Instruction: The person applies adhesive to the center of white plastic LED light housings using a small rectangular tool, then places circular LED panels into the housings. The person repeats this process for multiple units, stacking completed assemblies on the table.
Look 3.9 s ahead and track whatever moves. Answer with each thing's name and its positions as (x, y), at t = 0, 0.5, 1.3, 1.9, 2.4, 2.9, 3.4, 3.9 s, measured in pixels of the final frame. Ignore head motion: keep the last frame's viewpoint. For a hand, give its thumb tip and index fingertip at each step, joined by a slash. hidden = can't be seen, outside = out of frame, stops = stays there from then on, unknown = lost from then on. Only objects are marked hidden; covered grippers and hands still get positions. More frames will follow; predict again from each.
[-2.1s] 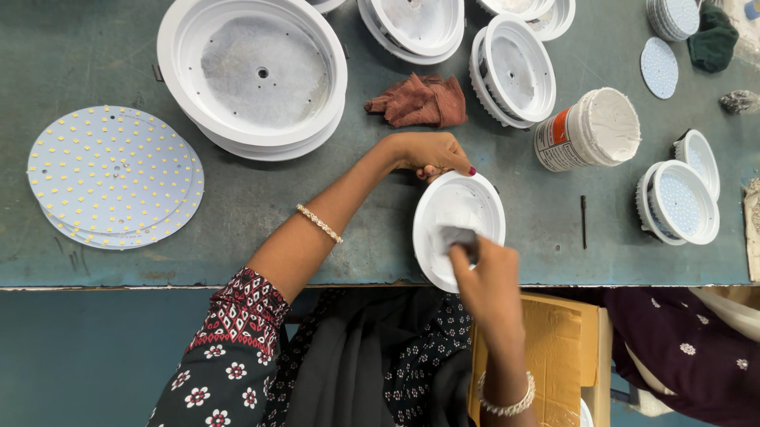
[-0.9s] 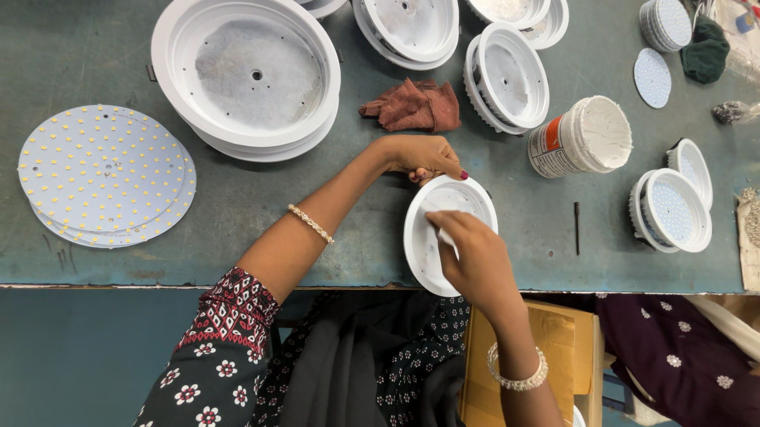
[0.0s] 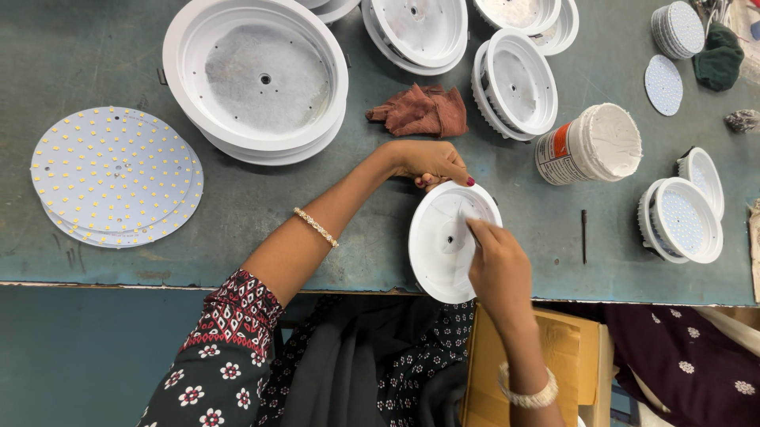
small rectangular metal scraper: (473, 223) (461, 216) (453, 273) (467, 273) (476, 222) (497, 218) (587, 101) (586, 95)
circular LED panel: (113, 170) (113, 170) (113, 170) (113, 170) (113, 170) (115, 129) (92, 122) (336, 200)
left hand: (468, 184)/(450, 190) (468, 182)/(451, 188) (468, 182)/(450, 187) (461, 170)/(442, 175) (354, 130)/(340, 117) (181, 151)/(52, 69) (164, 140)/(17, 61) (221, 181)/(317, 104)
right hand: (480, 242)/(470, 219) (460, 221)/(458, 206) (461, 287)/(455, 269) (459, 278)/(449, 255) (473, 228)/(468, 218) (506, 219)/(488, 209) (579, 107)/(591, 87) (577, 94)/(598, 83)

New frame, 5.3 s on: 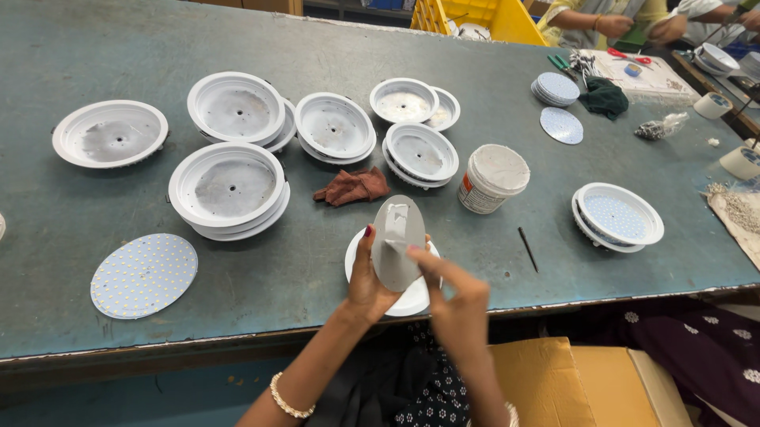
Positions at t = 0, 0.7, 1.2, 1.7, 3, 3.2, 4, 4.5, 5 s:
small rectangular metal scraper: (416, 261) (419, 262) (452, 258) (462, 265) (422, 293) (427, 319) (433, 296) (445, 265) (446, 285)
circular LED panel: (398, 243) (403, 261) (421, 270) (426, 275) (422, 268) (420, 269) (417, 258) (418, 255) (418, 246)
left hand: (365, 228)/(411, 222) (376, 248)/(411, 247) (410, 289)/(423, 237) (431, 294)/(428, 239) (389, 238)/(433, 249) (384, 235)/(429, 244) (398, 258)/(406, 230) (382, 249)/(419, 238) (417, 269)/(405, 216)
right hand: (424, 271)/(414, 250) (417, 271)/(410, 249) (443, 254)/(445, 250) (448, 260)/(447, 257) (418, 291)/(414, 270) (418, 315)/(419, 295) (426, 295)/(427, 275) (441, 265)/(439, 249) (433, 288)/(436, 264)

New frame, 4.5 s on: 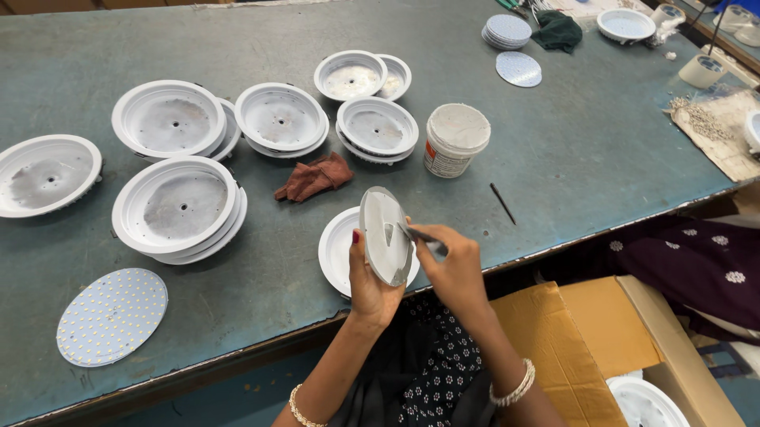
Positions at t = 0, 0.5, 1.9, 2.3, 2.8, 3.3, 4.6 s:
small rectangular metal scraper: (420, 237) (423, 259) (403, 293) (412, 240) (408, 277) (400, 269) hidden
left hand: (352, 236)/(391, 215) (390, 249)/(371, 196) (346, 224)/(397, 217) (336, 228)/(384, 215) (326, 222)/(384, 209) (343, 227)/(395, 217) (324, 224)/(376, 214)
right hand: (416, 238)/(412, 223) (410, 264)/(409, 239) (407, 292)/(389, 273) (425, 250)/(403, 227) (429, 290)/(398, 261) (420, 280)/(387, 254) (434, 304)/(412, 274)

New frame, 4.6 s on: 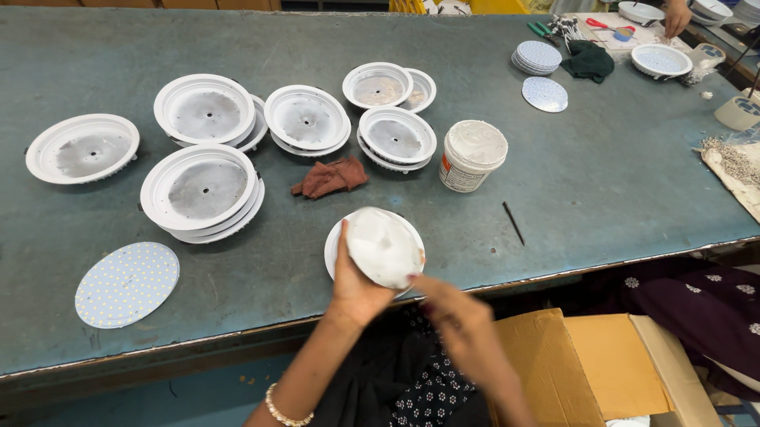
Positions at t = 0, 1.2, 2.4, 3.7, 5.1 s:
small rectangular metal scraper: hidden (482, 231) (485, 238) (448, 229) (453, 224)
round white light housing: (374, 254) (374, 254) (374, 254) (384, 228) (637, 153)
circular LED panel: (384, 247) (364, 259) (369, 263) (374, 231) (635, 156)
left hand: (338, 224)/(389, 221) (371, 294)/(372, 246) (353, 304)/(384, 260) (326, 242)/(325, 229) (439, 236)/(439, 235)
right hand: (437, 315)/(418, 283) (495, 233)/(485, 230) (498, 239)/(488, 235) (458, 230)/(451, 228) (460, 233)/(465, 226)

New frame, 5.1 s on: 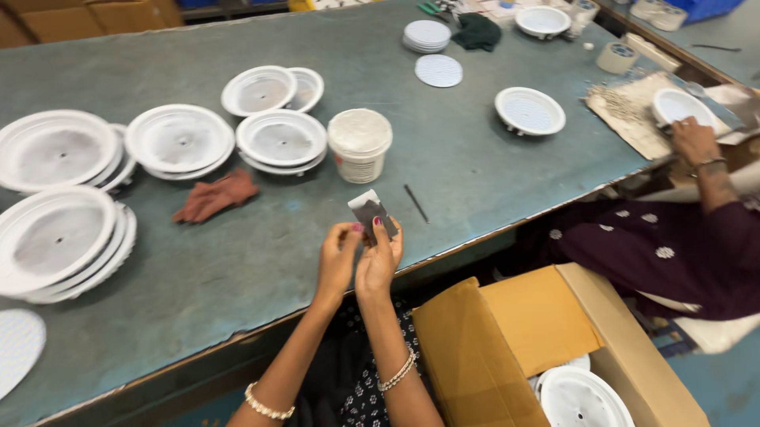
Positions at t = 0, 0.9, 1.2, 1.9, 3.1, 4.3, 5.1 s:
small rectangular metal scraper: (372, 216) (234, 110) (296, 138) (386, 197) (368, 207) (385, 212) (397, 237)
round white light housing: (281, 138) (281, 138) (281, 138) (281, 138) (281, 138) (281, 231) (302, 291)
left hand: (358, 231)/(360, 229) (238, 131)/(243, 133) (299, 155)/(305, 161) (386, 210)/(381, 214) (362, 216)/(361, 218) (238, 229)/(242, 248) (228, 299)/(268, 295)
right hand: (379, 223)/(384, 215) (246, 369)/(250, 317) (275, 315)/(275, 281) (255, 344)/(258, 335) (379, 223)/(375, 213) (390, 232)/(382, 223) (401, 258)/(389, 238)

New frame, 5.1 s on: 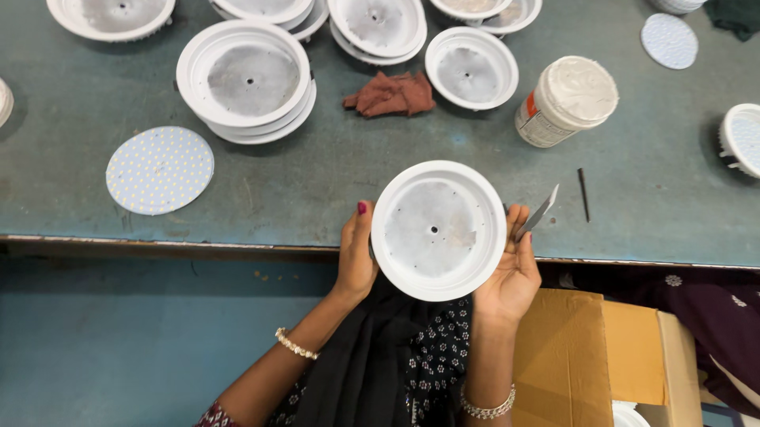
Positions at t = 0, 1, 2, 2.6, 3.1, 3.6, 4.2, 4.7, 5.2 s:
small rectangular metal scraper: (537, 215) (524, 183) (440, 220) (444, 229) (434, 244) (417, 269) (433, 260) (412, 264) (440, 248)
round white light housing: (438, 230) (444, 195) (441, 186) stops
left hand: (362, 203)/(392, 214) (427, 167)/(427, 142) (495, 159)/(497, 151) (497, 157)/(496, 146) (502, 157)/(504, 141) (506, 155)/(509, 136) (505, 151)/(507, 132) (506, 147)/(505, 129) (500, 153)/(499, 135)
right hand: (530, 237)/(527, 211) (524, 202)/(518, 188) (423, 240)/(442, 249) (426, 245)/(441, 257) (414, 259)/(430, 250) (399, 275)/(423, 248) (405, 266)/(419, 249) (394, 267)/(417, 239) (406, 255)/(420, 246)

